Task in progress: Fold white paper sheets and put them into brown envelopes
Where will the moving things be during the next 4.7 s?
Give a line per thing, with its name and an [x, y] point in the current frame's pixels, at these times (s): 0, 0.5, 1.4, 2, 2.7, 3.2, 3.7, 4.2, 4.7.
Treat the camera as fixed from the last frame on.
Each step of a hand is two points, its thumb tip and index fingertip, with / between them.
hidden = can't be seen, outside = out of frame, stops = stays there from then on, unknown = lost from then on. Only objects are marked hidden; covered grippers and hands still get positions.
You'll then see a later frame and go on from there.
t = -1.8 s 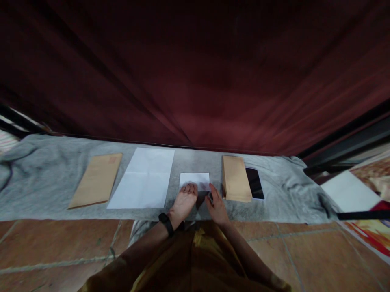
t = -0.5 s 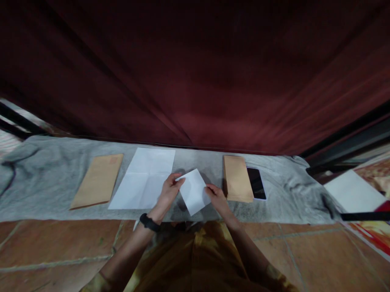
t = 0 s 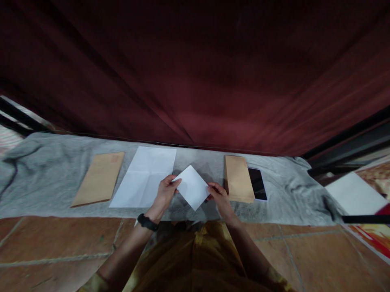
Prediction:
folded white paper: [193, 187] [193, 184] [195, 190] [194, 203] [192, 206] [198, 183] [195, 186] stops
left hand: [184, 180]/[180, 183] [183, 180]/[180, 181] [186, 184]/[183, 188] [190, 185]/[189, 183] [199, 182]/[200, 186] [196, 190]/[198, 185] [197, 207]/[200, 195] [197, 206]/[200, 196] [182, 194]/[184, 184]
right hand: [208, 188]/[207, 187] [208, 189]/[209, 192] [211, 186]/[209, 189] [207, 189]/[207, 193] [203, 194]/[202, 200] [211, 185]/[208, 189] [210, 192]/[209, 195] [203, 194]/[202, 183] [202, 195]/[210, 182]

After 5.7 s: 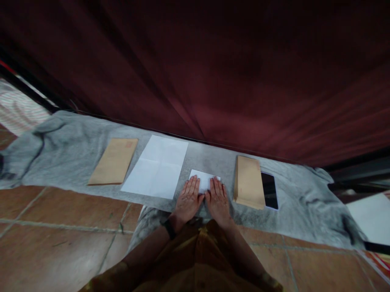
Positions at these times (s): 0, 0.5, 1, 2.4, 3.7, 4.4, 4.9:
left hand: [202, 195]/[200, 180] [197, 199]/[191, 183] [191, 185]/[189, 178] [196, 181]/[197, 168] [201, 206]/[200, 188] [201, 209]/[201, 191] [202, 211]/[199, 193]
right hand: [208, 193]/[211, 181] [209, 194]/[215, 181] [209, 193]/[215, 181] [211, 194]/[204, 194] [209, 190]/[211, 178] [209, 189]/[211, 178] [197, 188]/[193, 179]

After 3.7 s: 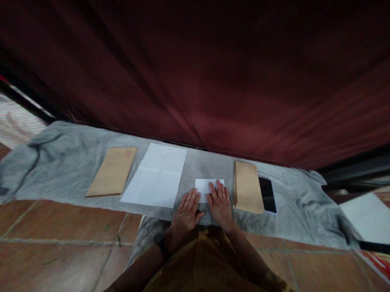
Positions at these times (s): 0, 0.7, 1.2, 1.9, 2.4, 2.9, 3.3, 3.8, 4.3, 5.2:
folded white paper: [210, 191] [210, 191] [211, 190] [210, 191] [212, 188] [212, 183] stops
left hand: [202, 213]/[201, 195] [203, 217]/[202, 198] [203, 218]/[200, 200] [200, 219]/[200, 201] [203, 218]/[202, 199] [209, 207]/[206, 190] [208, 208]/[206, 190] [205, 209]/[202, 190] [205, 199]/[204, 183] [118, 178]/[97, 178]
right hand: [210, 196]/[211, 185] [209, 196]/[211, 184] [198, 196]/[193, 186] [207, 185]/[204, 178] [210, 177]/[208, 179] [210, 173]/[207, 174] [209, 184]/[207, 176] [211, 190]/[215, 178] stops

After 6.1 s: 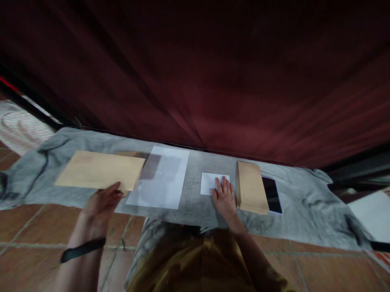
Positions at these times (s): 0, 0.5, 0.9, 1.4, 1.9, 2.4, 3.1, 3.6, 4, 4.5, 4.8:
brown envelope: [101, 171] [157, 183] stops
left hand: [119, 180]/[114, 183] [170, 193]/[166, 196] [193, 203]/[194, 193] [214, 203]/[213, 187] [213, 209]/[210, 192] [213, 209]/[210, 192] [210, 208]/[207, 190] [212, 191]/[211, 177] [211, 190]/[208, 177] [212, 190]/[211, 177] [210, 190]/[211, 178]
right hand: [214, 191]/[218, 180] [214, 191]/[217, 180] [214, 191]/[217, 180] [215, 191]/[217, 180] [207, 190]/[203, 182] [207, 186]/[205, 177] [217, 187]/[221, 177] [218, 188]/[222, 178] [218, 188]/[222, 178] [218, 187]/[222, 177] [216, 189]/[216, 179]

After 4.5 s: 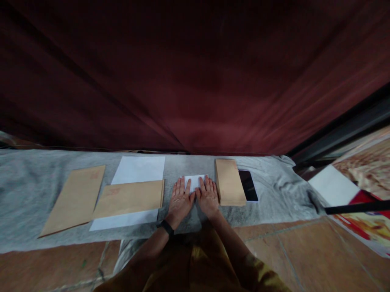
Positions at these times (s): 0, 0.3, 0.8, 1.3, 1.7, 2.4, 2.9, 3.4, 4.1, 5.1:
folded white paper: [196, 186] [196, 186] [196, 186] [195, 187] [195, 188] [196, 187] [195, 187] [196, 187] [192, 171] [192, 197]
left hand: [192, 194]/[190, 181] [190, 195]/[190, 182] [190, 193]/[187, 181] [192, 209]/[194, 195] [192, 216]/[189, 200] [190, 216]/[188, 201] [192, 216]/[189, 200] [192, 216]/[189, 200] [181, 215]/[182, 200] [189, 206]/[191, 191]
right hand: [198, 190]/[201, 179] [196, 192]/[196, 182] [197, 194]/[201, 183] [198, 196]/[204, 183] [202, 197]/[205, 184] [190, 198]/[189, 187] [201, 183]/[199, 175] [201, 181]/[200, 175] [203, 176]/[199, 174] [193, 200]/[189, 191]

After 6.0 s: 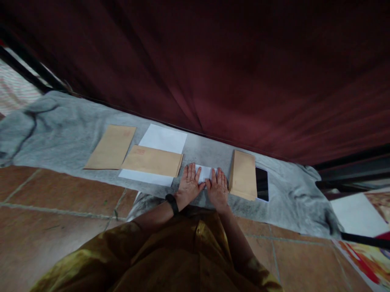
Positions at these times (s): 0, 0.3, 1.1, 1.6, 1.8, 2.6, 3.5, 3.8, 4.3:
left hand: [203, 183]/[200, 168] [203, 183]/[199, 169] [203, 184]/[199, 169] [201, 185]/[200, 170] [200, 186]/[199, 170] [196, 189]/[197, 176] [192, 169]/[190, 174] [191, 167]/[190, 168] [196, 191]/[201, 180]
right hand: [207, 181]/[213, 171] [208, 181]/[216, 171] [208, 185]/[215, 174] [208, 185]/[217, 174] [210, 187]/[218, 176] [216, 191]/[207, 182] [227, 173]/[225, 169] [218, 179]/[216, 179] [218, 177]/[215, 173]

